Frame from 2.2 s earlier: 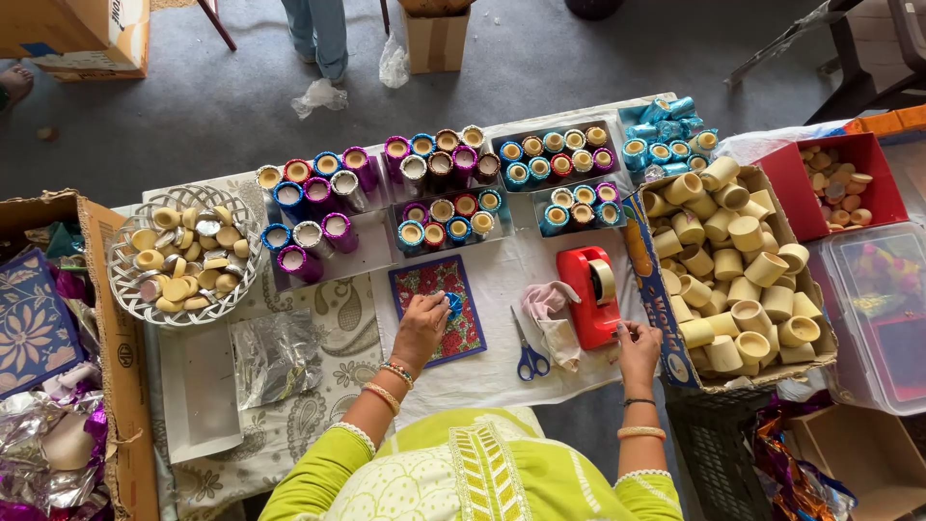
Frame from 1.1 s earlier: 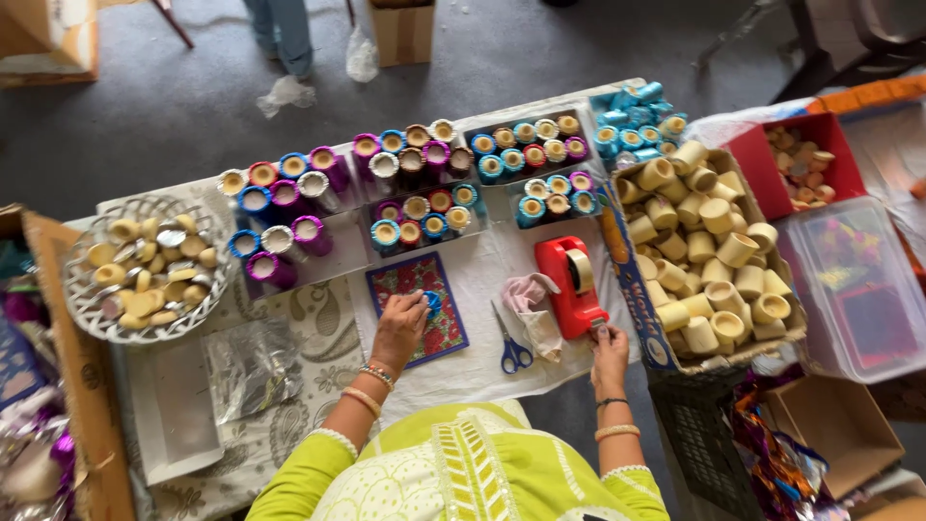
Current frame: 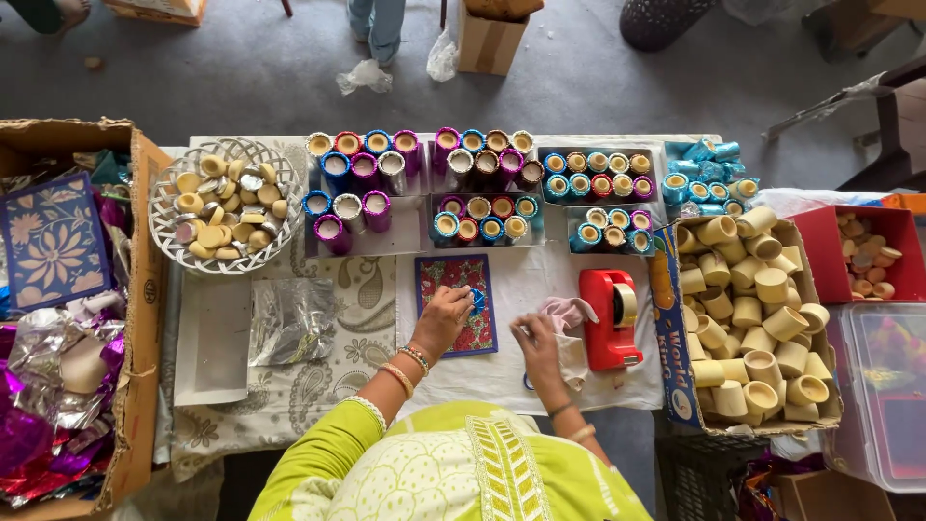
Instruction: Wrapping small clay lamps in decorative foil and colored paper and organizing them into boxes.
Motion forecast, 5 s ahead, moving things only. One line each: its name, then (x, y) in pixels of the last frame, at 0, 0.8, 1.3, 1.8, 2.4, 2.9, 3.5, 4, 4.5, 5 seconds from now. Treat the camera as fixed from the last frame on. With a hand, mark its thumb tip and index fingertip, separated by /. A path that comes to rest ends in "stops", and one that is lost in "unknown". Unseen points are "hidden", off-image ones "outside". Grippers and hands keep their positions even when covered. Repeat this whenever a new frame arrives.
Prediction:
left hand: (471, 309)/(472, 297) (469, 308)/(470, 296) (470, 309)/(471, 293) (472, 308)/(468, 290) (473, 309)/(473, 295) (471, 309)/(471, 294) (471, 309)/(468, 294) (470, 306)/(467, 296) (459, 319)/(466, 304) (458, 323)/(464, 313)
right hand: (514, 328)/(516, 324) (475, 299)/(479, 294) (476, 297)/(478, 293) (474, 296)/(485, 285) (486, 299)/(489, 298) (476, 301)/(478, 298) (474, 297)/(485, 283) (482, 307)/(479, 298) (479, 313)/(476, 302) (479, 316)/(475, 304)

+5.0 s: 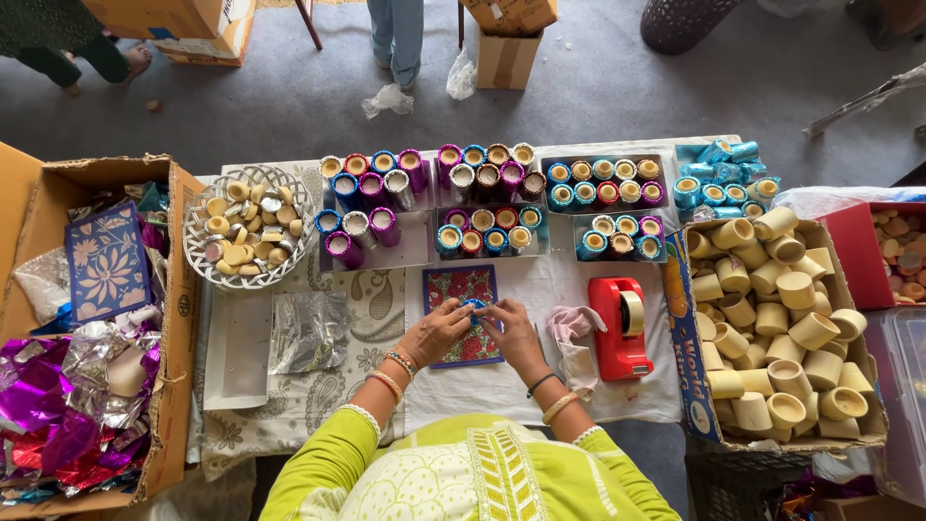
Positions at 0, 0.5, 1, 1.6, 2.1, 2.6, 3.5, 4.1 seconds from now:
right hand: (481, 324)/(477, 312) (581, 347)/(582, 338) (661, 372)/(660, 362) (640, 361)/(644, 355) (643, 366)/(650, 360) (641, 374)/(653, 371) (487, 312)/(497, 296) (467, 307)/(465, 294)

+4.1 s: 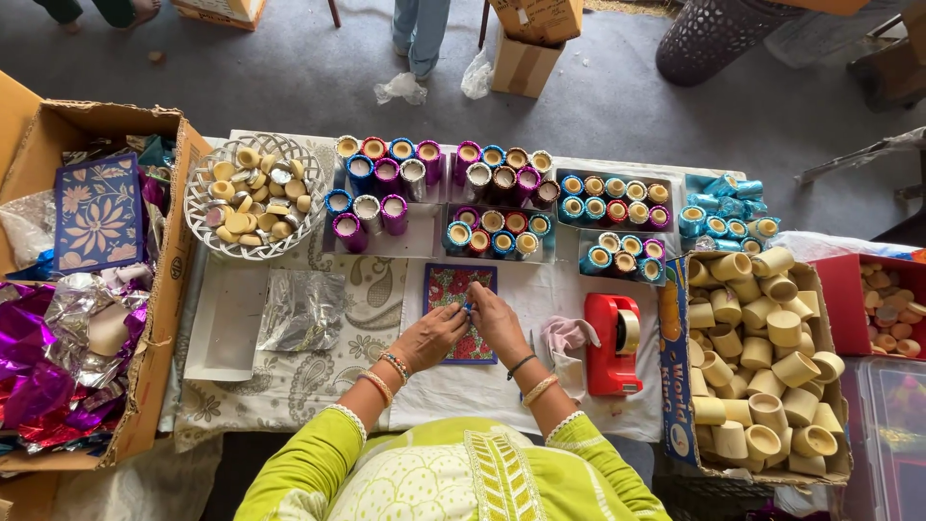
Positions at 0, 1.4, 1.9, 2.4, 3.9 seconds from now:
left hand: (452, 334)/(465, 318) (454, 328)/(466, 307) (455, 333)/(467, 314) (475, 313)/(472, 286) (478, 319)/(482, 297)
right hand: (473, 310)/(472, 296) (472, 314)/(491, 286) (471, 314)/(492, 290) (527, 327)/(521, 321) (490, 327)/(497, 298)

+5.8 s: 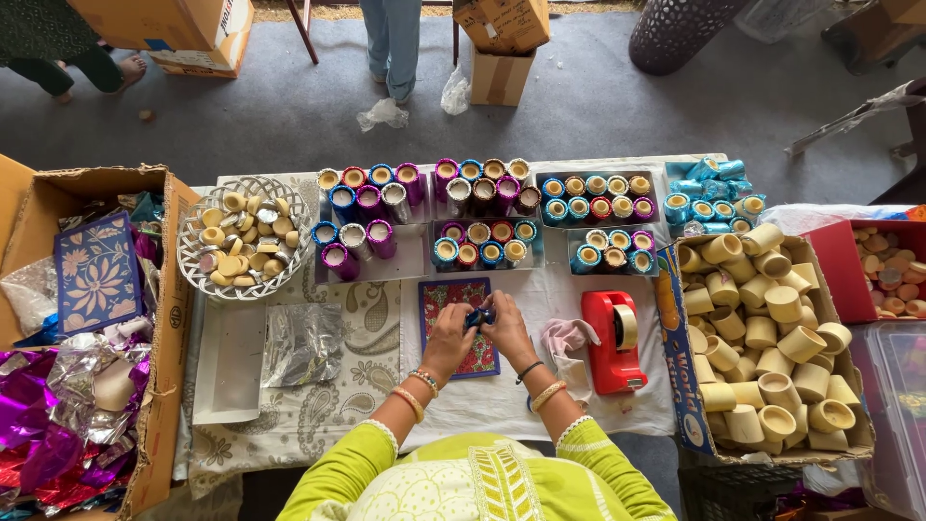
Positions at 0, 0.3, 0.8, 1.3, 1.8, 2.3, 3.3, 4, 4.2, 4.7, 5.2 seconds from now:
left hand: (474, 329)/(470, 308) (478, 337)/(472, 331) (464, 333)/(472, 324) (464, 335)/(474, 325) (459, 337)/(473, 324) (463, 332)/(473, 324) (464, 330)/(468, 321) (454, 332)/(471, 324) stops
right hand: (481, 321)/(488, 304) (481, 319)/(488, 304) (502, 306)/(505, 304) (485, 327)/(484, 317) (490, 329)/(486, 318) (486, 335)/(485, 321) (479, 333)/(480, 325) (480, 338)/(484, 327) (482, 343)/(482, 327) (639, 386)/(648, 375) (635, 377)/(641, 369)

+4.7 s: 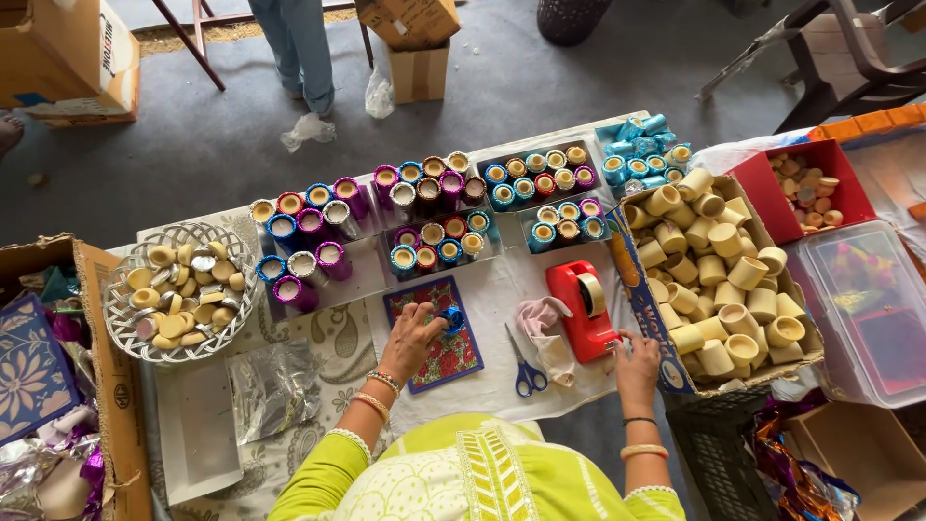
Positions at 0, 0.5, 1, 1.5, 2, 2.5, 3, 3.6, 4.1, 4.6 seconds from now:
left hand: (434, 335)/(443, 324) (434, 334)/(444, 323) (426, 335)/(444, 326) (429, 336)/(449, 326) (431, 337)/(447, 328) (441, 309)/(440, 303) (447, 312)/(448, 308) (436, 330)/(442, 321) stops
right hand: (615, 343)/(621, 331) (611, 336)/(613, 327) (496, 316)/(488, 301) (470, 333)/(457, 318) (454, 312)/(454, 307) (455, 312)/(460, 309) (459, 311)/(457, 307) (454, 310)/(455, 303) (452, 310)/(453, 301) (457, 332)/(458, 323)

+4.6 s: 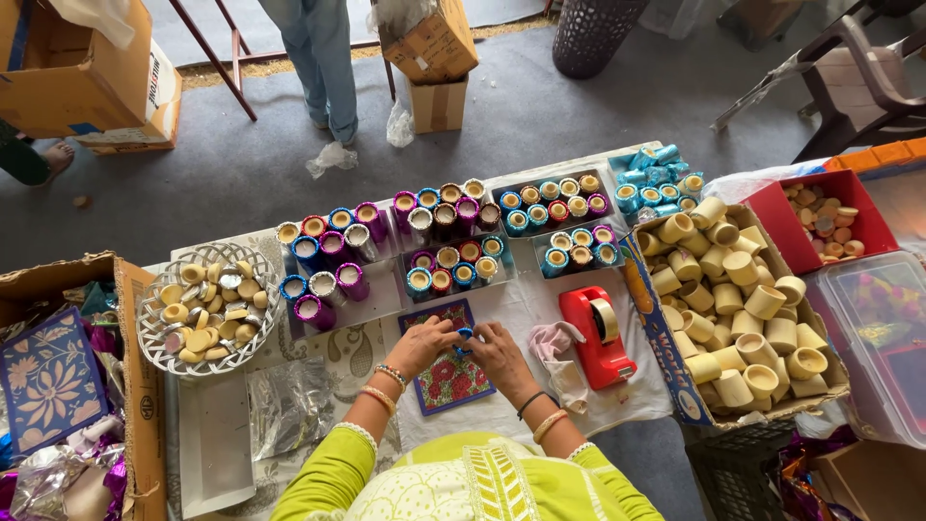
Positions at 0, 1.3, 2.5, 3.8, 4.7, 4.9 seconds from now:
right hand: (469, 356)/(470, 346) (471, 357)/(469, 347) (469, 337)/(470, 330) (473, 358)/(471, 348) (475, 332)/(472, 325) (464, 336)/(471, 332)

